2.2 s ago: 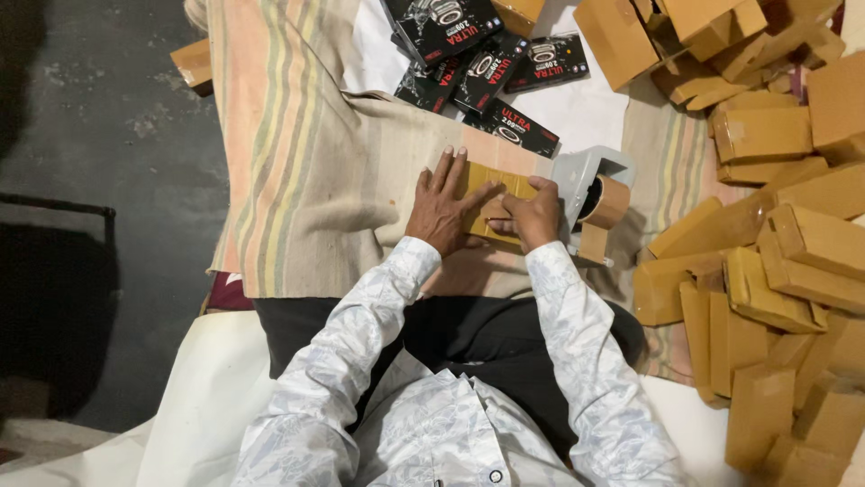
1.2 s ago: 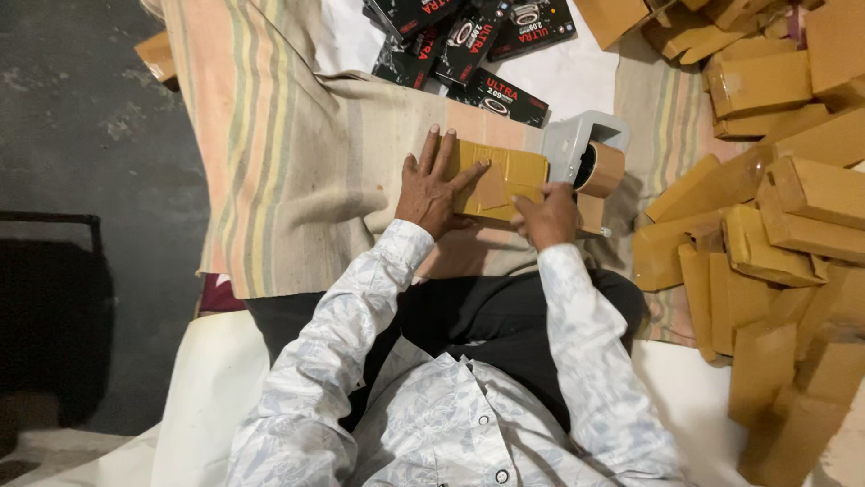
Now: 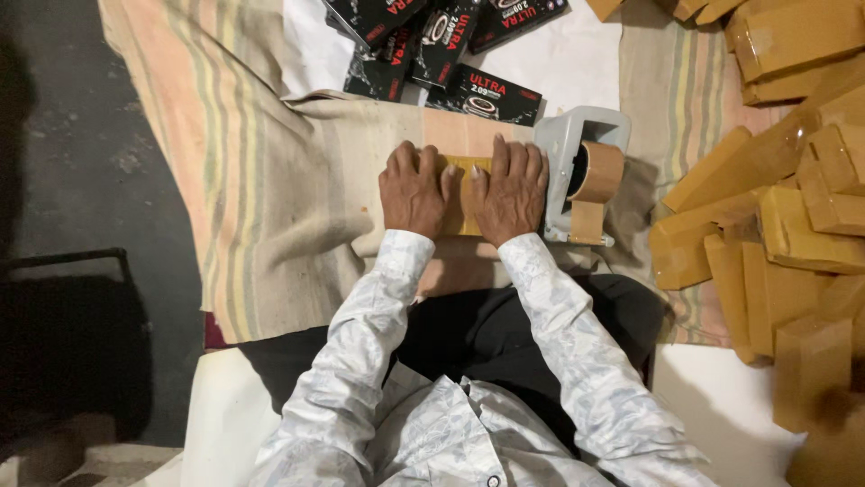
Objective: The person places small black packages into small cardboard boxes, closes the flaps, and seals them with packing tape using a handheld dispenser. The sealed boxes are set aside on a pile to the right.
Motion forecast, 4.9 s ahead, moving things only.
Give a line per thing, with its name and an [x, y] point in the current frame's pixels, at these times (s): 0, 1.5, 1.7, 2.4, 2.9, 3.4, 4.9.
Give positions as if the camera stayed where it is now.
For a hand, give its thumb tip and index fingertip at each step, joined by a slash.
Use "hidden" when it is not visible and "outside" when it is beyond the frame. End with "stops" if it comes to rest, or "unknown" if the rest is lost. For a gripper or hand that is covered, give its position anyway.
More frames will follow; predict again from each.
taped yellow-brown cardboard box: [462, 193] [480, 215] [482, 226] [490, 232] [481, 235] [480, 219] [487, 174]
left hand: [451, 169]/[431, 156] [461, 259]/[450, 285] [438, 215]/[431, 217] [499, 170]/[499, 139] [529, 195]/[524, 143] [503, 209]/[490, 171] [409, 140]/[406, 127]
right hand: [471, 173]/[495, 137] [435, 171]/[480, 124] [441, 185]/[478, 138] [452, 292]/[515, 234] [444, 288]/[517, 237] [465, 280]/[507, 226] [425, 140]/[435, 138]

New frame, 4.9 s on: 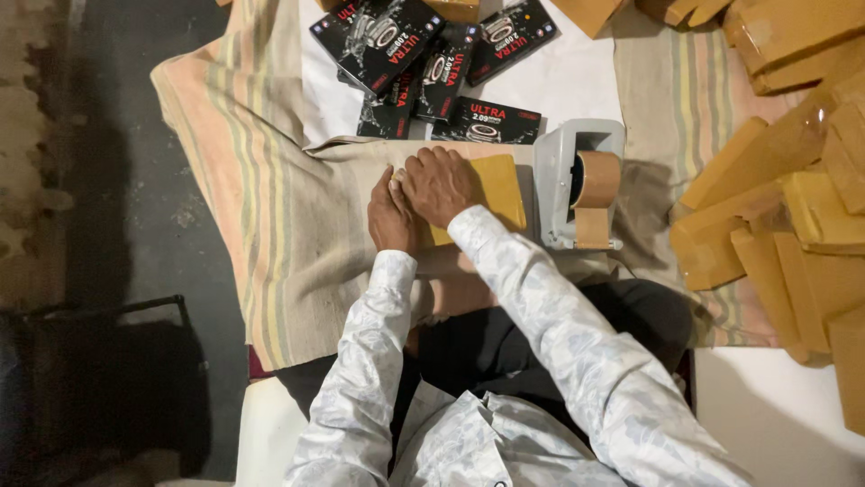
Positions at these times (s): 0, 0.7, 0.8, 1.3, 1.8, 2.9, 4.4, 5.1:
taped yellow-brown cardboard box: [470, 199] [451, 190] [455, 187] [445, 195] [447, 196] [443, 192] [470, 144] outside
left hand: [392, 180]/[389, 167] [402, 197]/[386, 193] [421, 208]/[395, 186] [435, 193]/[423, 162] [426, 195]/[411, 164] [405, 213]/[368, 186] [416, 224]/[392, 199] [428, 228]/[406, 201]
right hand: [407, 177]/[417, 173] [481, 183]/[507, 153] [470, 155]/[490, 123] [469, 214]/[476, 174] [431, 165]/[438, 122] [426, 264]/[427, 217] [488, 205]/[488, 198] outside

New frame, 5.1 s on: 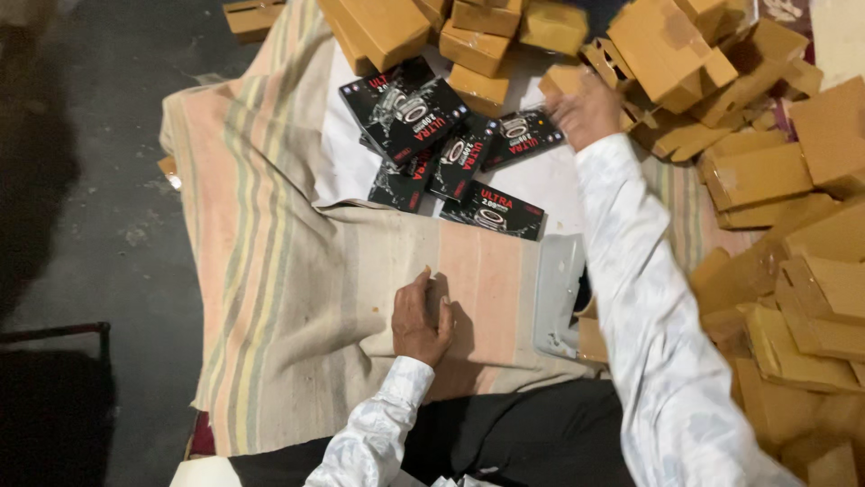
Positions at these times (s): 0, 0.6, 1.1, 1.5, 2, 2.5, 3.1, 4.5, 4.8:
brown cardboard box with loose flaps: [568, 84] [568, 84] [568, 84] [568, 84] [642, 169] [718, 222] [458, 295] [465, 287] [458, 302]
black ULTRA smartwatch package: [522, 135] [522, 135] [522, 135] [522, 135] [522, 135] [522, 135] [522, 135] [583, 170] [566, 342]
left hand: [443, 300]/[426, 270] [440, 309]/[429, 276] [487, 299]/[487, 269] [485, 299]/[483, 265] [484, 299]/[479, 264] [437, 285]/[426, 263] [388, 296]/[376, 279] [398, 283]/[377, 264] [424, 297]/[396, 259]
right hand: [587, 73]/[577, 81] [474, 471]/[477, 478] [659, 265]/[657, 258] [628, 152]/[632, 142] [690, 223]/[681, 214] [799, 388]/[790, 383] [540, 346]/[547, 338] [596, 220]/[625, 155] [607, 382]/[561, 314]

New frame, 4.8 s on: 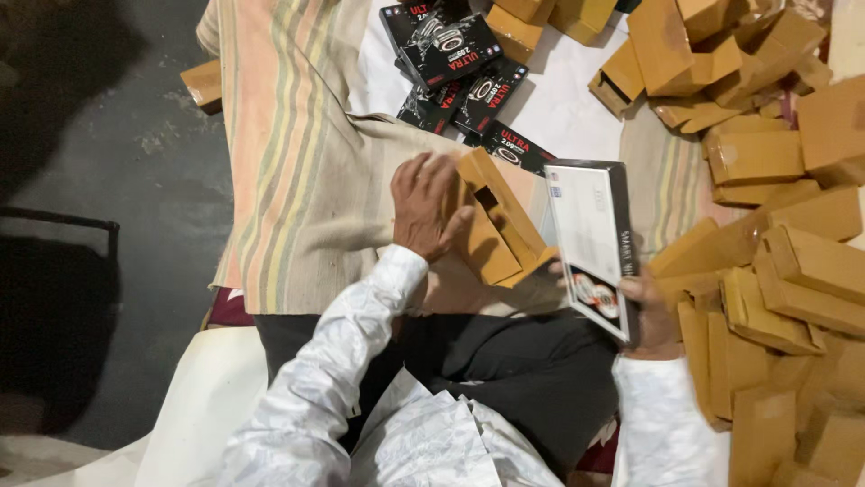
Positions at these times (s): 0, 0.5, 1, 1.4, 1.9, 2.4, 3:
black ULTRA smartwatch package: [592, 250] [563, 265] [540, 215] [544, 231] [523, 249] [510, 217] [479, 234]
left hand: [463, 208]/[444, 169] [460, 241]/[473, 185] [453, 253]/[453, 236] [442, 269]/[446, 244] [427, 263]/[420, 245] [413, 256]/[416, 242] [423, 252]/[419, 244]
right hand: [625, 281]/[588, 234] [589, 287]/[542, 257] [562, 234]/[520, 223] [555, 260]/[536, 212] [536, 289]/[520, 222] [531, 258]/[517, 196] [535, 231]/[548, 205]

